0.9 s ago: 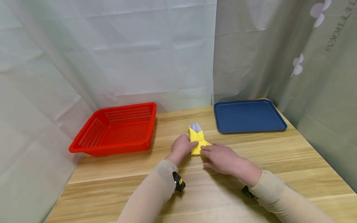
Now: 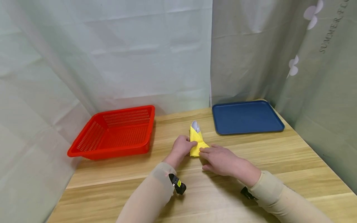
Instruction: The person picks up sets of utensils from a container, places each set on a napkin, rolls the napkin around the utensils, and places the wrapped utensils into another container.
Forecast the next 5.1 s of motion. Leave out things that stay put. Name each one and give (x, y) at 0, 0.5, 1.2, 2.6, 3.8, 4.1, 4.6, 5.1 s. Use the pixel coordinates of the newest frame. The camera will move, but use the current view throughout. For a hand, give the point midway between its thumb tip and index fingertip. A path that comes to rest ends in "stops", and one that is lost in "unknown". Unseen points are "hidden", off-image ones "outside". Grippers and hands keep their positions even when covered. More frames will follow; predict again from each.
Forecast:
yellow napkin-wrapped utensil bundle: (196, 140) (194, 139) (190, 134) (187, 130) (190, 132) stops
left hand: (189, 144) (187, 144) (186, 137) (184, 134) (188, 137) stops
right hand: (196, 162) (194, 162) (192, 157) (189, 141) (191, 130) (192, 131) (190, 134) (190, 133)

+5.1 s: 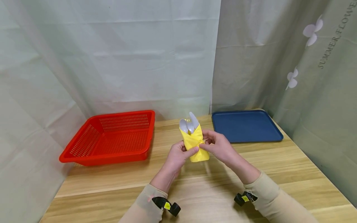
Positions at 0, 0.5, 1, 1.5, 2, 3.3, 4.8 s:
yellow napkin-wrapped utensil bundle: (193, 139) (187, 134) (185, 133) (185, 133) (186, 133) (184, 133) (180, 132)
left hand: (192, 145) (186, 140) (185, 138) (185, 138) (186, 138) (184, 136) (182, 135)

